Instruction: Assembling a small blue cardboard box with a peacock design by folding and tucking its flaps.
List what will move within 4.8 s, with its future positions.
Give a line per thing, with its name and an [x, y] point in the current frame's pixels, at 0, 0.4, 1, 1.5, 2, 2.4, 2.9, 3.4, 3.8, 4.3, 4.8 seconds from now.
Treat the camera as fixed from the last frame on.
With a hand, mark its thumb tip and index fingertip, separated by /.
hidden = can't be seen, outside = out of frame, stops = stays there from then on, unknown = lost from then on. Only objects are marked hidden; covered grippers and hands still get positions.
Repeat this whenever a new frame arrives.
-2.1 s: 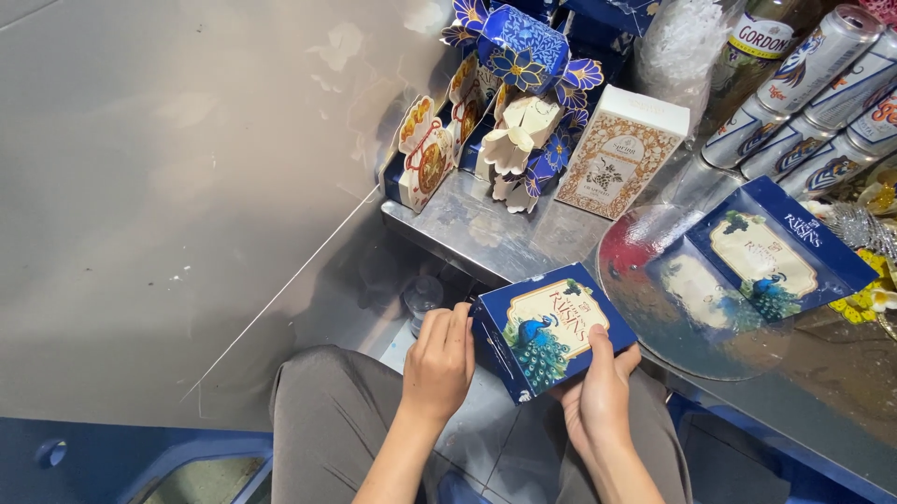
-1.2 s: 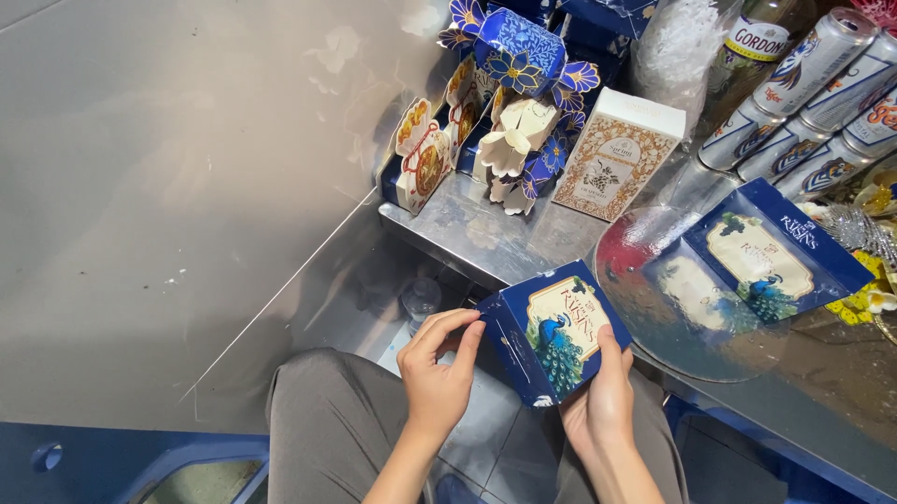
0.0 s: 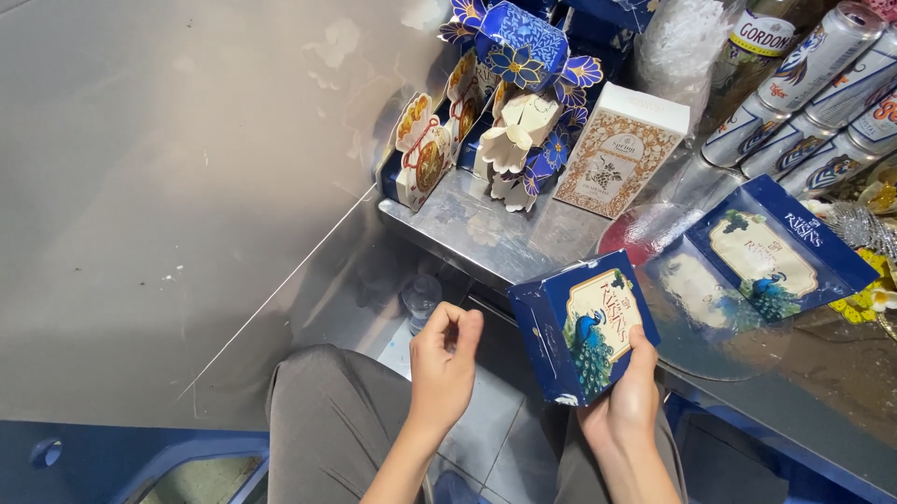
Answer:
small blue cardboard box with peacock design: [582, 328] [579, 329] [575, 331] [578, 328] [574, 332] [544, 393] [498, 358] [507, 369] [510, 371] [503, 383] [504, 384]
left hand: [476, 316]/[463, 342] [498, 325]/[499, 330] [506, 323]/[505, 324] [507, 340]/[504, 341] [460, 312]/[458, 322] [528, 426]/[531, 349] [497, 387]/[481, 328] [515, 392]/[508, 345] [517, 398]/[507, 350] [524, 417]/[512, 361] [524, 415]/[511, 363]
right hand: [637, 329]/[615, 322] [633, 326]/[609, 316] [631, 329]/[617, 315] [637, 333]/[644, 326] [628, 325]/[598, 317] [557, 341]/[536, 368] [558, 339]/[550, 318] [498, 388]/[513, 346] [505, 384]/[516, 352] [522, 373]/[515, 349] [526, 366]/[520, 354]

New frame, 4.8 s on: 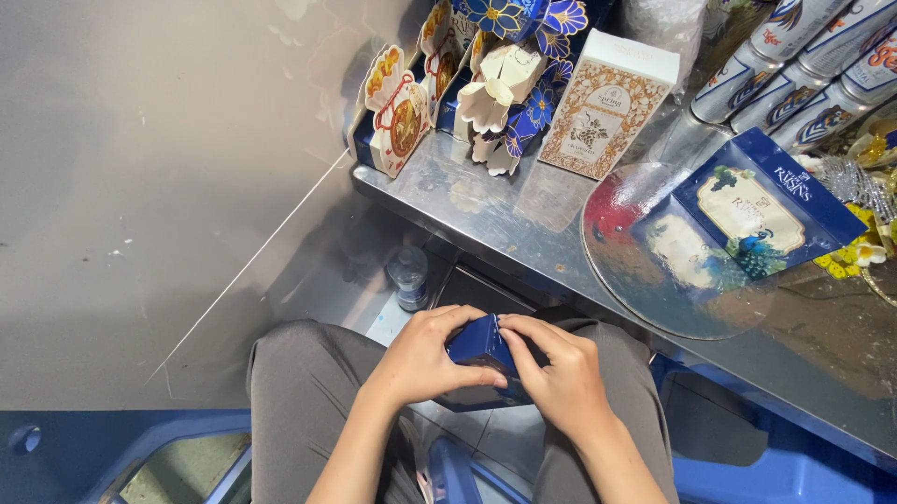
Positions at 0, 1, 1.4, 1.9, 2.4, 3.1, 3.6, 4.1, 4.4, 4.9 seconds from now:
left hand: [507, 384]/[494, 333] [505, 391]/[494, 333] [507, 394]/[501, 332] [508, 394]/[501, 333] [505, 386]/[494, 326] [503, 380]/[489, 324] [505, 381]/[490, 329] [503, 376]/[486, 329] [508, 384]/[492, 327] [502, 380]/[488, 314]
right hand: [508, 335]/[502, 324] [510, 331]/[501, 327] [519, 325]/[509, 321] [516, 327]/[506, 325] [521, 317]/[514, 335] [500, 337]/[492, 334] [502, 337]/[499, 342] [503, 336]/[498, 333] [517, 324]/[516, 323] [547, 308]/[526, 314]

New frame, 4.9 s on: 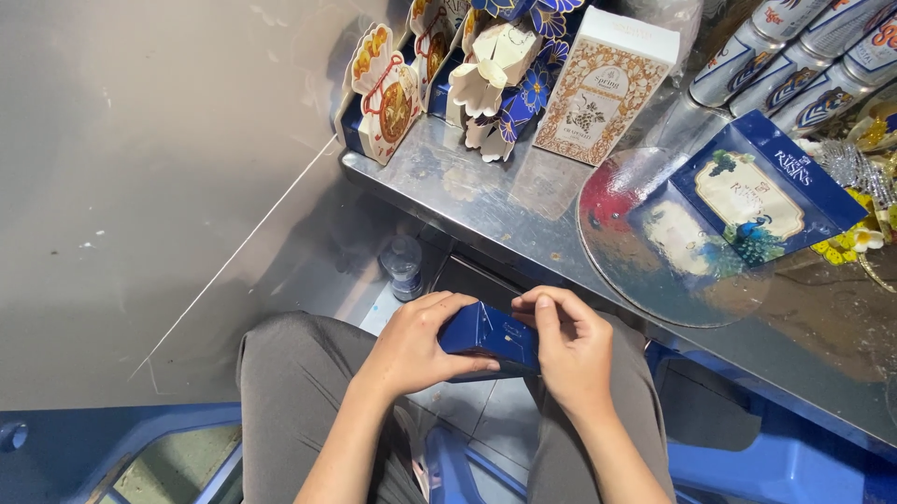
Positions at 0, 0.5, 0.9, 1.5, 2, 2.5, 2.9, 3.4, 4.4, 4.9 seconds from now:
small blue cardboard box with peacock design: [489, 336] [480, 336] [477, 339] [479, 340] [478, 326] [476, 323] [473, 320] [473, 326] [474, 320] [467, 316]
left hand: [496, 372]/[483, 305] [498, 371]/[482, 312] [502, 368]/[484, 318] [497, 360]/[478, 320] [473, 357]/[459, 302] [472, 354]/[459, 298] [467, 350]/[453, 295] [469, 357]/[460, 302] [476, 343]/[461, 294] [474, 336]/[456, 293]
right hand: [542, 298]/[521, 304] [492, 326]/[486, 323] [492, 321]/[487, 324] [511, 308]/[507, 319] [549, 290]/[549, 292] [550, 296]/[530, 307] [530, 303]/[524, 305] [496, 326]/[494, 306] [497, 325]/[498, 311] [474, 343]/[494, 306]

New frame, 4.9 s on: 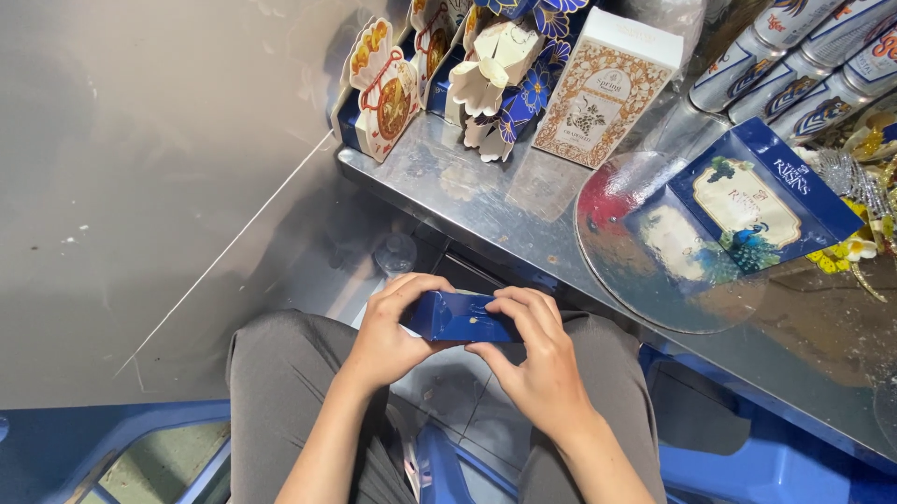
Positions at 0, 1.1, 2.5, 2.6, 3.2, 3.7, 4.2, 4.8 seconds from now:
small blue cardboard box with peacock design: [462, 318] [454, 341] [457, 313] [458, 313] [465, 308] [471, 299] [470, 291] [452, 280]
left hand: [469, 338]/[452, 294] [463, 371]/[460, 318] [462, 338]/[449, 288] [465, 335]/[451, 290] [466, 329]/[450, 286] [471, 319]/[456, 284] [477, 319]/[448, 288] [462, 312]/[448, 298]
right hand: [469, 345]/[490, 308] [460, 375]/[460, 348] [482, 338]/[483, 320] [484, 336]/[484, 319] [482, 334]/[512, 318] [497, 329]/[509, 339] [513, 320]/[526, 318] [508, 323]/[521, 317]

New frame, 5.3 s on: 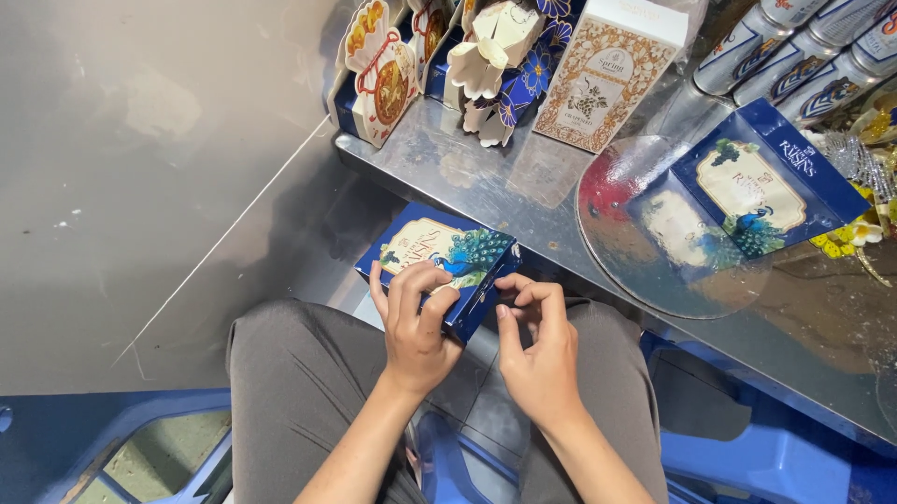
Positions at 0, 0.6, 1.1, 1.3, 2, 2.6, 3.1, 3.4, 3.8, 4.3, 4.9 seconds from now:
small blue cardboard box with peacock design: [442, 265] [450, 266] [457, 265] [453, 268] [458, 271] [463, 277] [468, 293] [468, 297] [476, 305] [475, 318] [480, 318]
left hand: [466, 301]/[453, 292] [470, 301]/[454, 294] [455, 306]/[462, 296] [461, 308]/[469, 295] [479, 311]/[476, 292] [480, 313]/[480, 295] [464, 316]/[467, 283] [463, 323]/[475, 285] [472, 334]/[471, 284] [472, 348]/[477, 295] [473, 347]/[478, 297]
right hand: [505, 310]/[519, 306] [494, 317]/[518, 307] [496, 313]/[520, 310] [497, 306]/[508, 301] [500, 305]/[516, 309] [502, 310]/[509, 311] [491, 334]/[488, 307] [490, 334]/[486, 307] [484, 333]/[496, 305] [489, 347]/[482, 313] [490, 348]/[491, 323]

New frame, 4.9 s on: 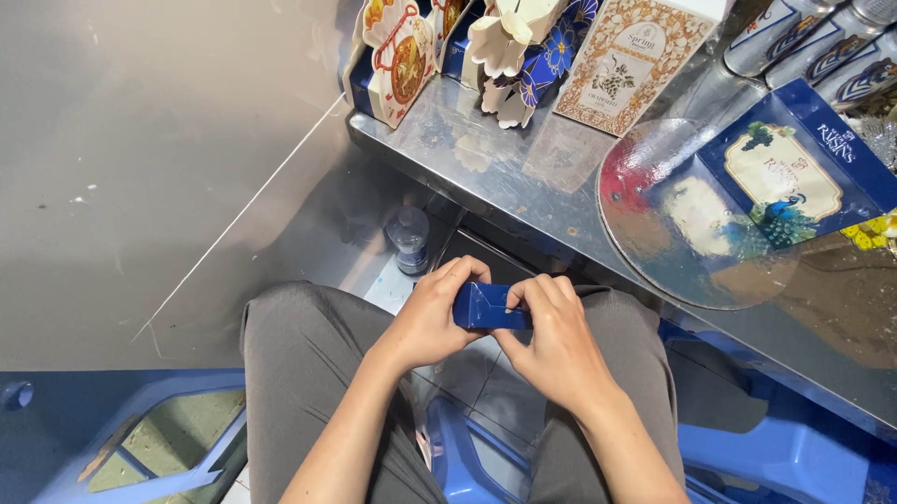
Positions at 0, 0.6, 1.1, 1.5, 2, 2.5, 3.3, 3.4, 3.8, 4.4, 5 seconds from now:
small blue cardboard box with peacock design: [493, 305] [490, 303] [489, 308] [485, 306] [485, 306] [478, 284] [510, 264] [510, 262] [506, 271] [503, 286] [502, 290]
left hand: [487, 334]/[493, 283] [481, 330]/[489, 282] [478, 336]/[490, 286] [473, 333]/[490, 285] [470, 331]/[489, 285] [470, 318]/[452, 265] [492, 276]/[487, 259] [499, 283]/[497, 274] [520, 314]/[521, 305] [517, 319]/[507, 307] [515, 321]/[502, 309]
right hand: [503, 336]/[505, 310] [503, 330]/[507, 313] [506, 329]/[507, 317] [508, 322]/[507, 318] [505, 322]/[506, 316] [511, 320]/[538, 249] [508, 303]/[538, 257] [509, 302]/[540, 256] [515, 315]/[530, 261] [505, 321]/[515, 265] [504, 325]/[512, 265]

